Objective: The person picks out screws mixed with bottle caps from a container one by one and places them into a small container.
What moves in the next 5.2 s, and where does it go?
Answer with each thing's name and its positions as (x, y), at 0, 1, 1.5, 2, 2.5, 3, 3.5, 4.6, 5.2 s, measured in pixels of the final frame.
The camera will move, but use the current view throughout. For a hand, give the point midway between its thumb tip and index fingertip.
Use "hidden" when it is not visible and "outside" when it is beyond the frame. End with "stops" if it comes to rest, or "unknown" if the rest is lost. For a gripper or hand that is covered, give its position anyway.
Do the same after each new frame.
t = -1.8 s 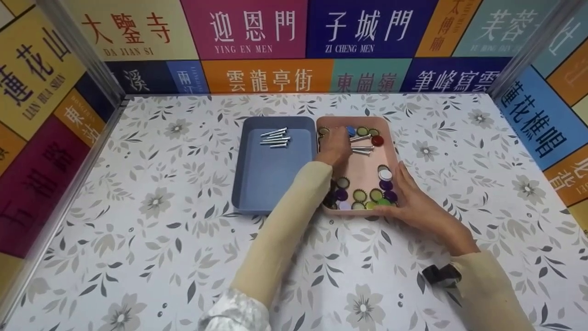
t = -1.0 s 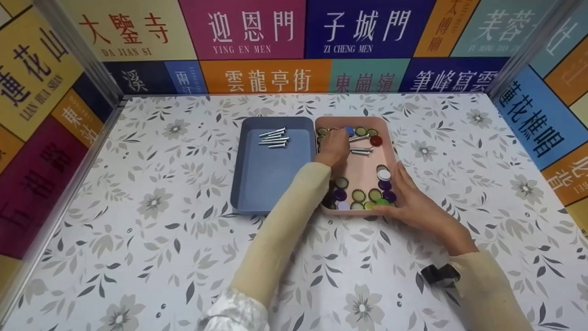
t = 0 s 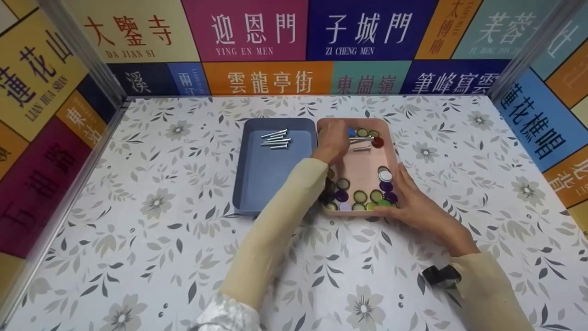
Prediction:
long silver screw: (359, 140) (347, 141) (337, 140) (330, 141) (317, 142) (305, 145) (292, 145) (276, 143) (278, 144)
left hand: (348, 133) (335, 136) (326, 136) (317, 141) (310, 139) (297, 142) (284, 144) (266, 140) (269, 141)

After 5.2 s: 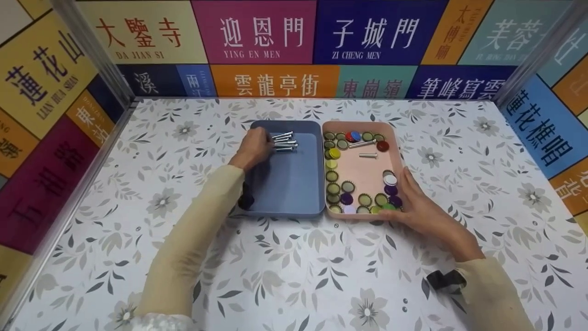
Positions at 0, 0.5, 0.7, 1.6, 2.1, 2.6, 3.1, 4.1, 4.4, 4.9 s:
left hand: (275, 143) (277, 145) (276, 147) (274, 150) (275, 149) (282, 151) (287, 150) (316, 151) (324, 150) (338, 147)

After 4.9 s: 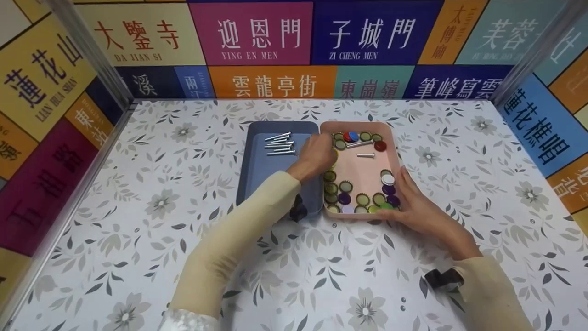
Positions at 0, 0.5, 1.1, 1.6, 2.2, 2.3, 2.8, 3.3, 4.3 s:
left hand: (335, 147) (346, 145) (358, 144) stops

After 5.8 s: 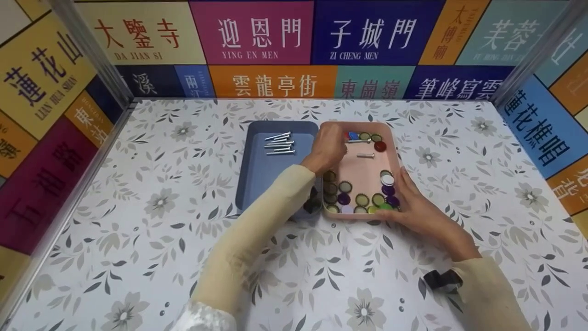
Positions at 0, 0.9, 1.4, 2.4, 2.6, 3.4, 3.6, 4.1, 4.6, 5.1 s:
long silver screw: (356, 142) (341, 146) (329, 148) (293, 151) (288, 150) (282, 152) (283, 153) stops
left hand: (345, 141) (334, 144) (320, 143) (288, 145) (283, 145) (277, 146) (278, 148) (278, 151) (279, 150) (273, 150)

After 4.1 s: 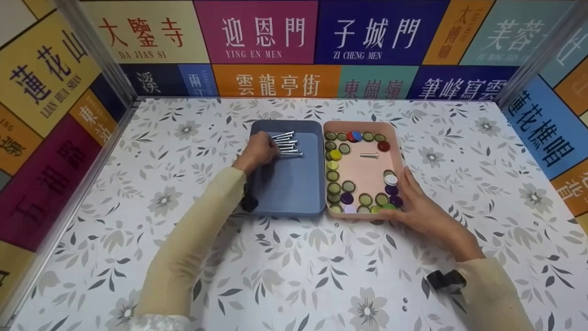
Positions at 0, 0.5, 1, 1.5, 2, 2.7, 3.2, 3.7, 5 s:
left hand: (281, 150) (283, 149) (276, 149) (275, 146) (277, 146) (292, 145) (311, 146) (323, 149) (359, 148)

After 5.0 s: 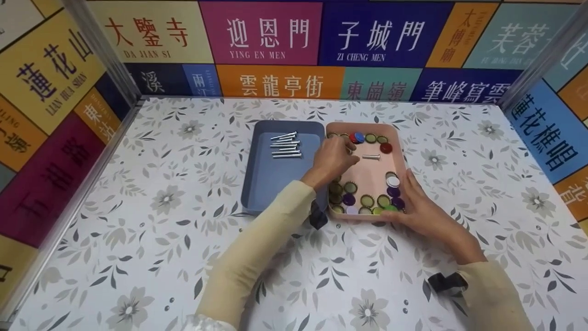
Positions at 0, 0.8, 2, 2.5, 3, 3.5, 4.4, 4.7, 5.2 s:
left hand: (361, 150) (381, 149) (374, 146) (374, 144) (371, 149) (374, 147) (371, 142) (368, 142) (363, 149)

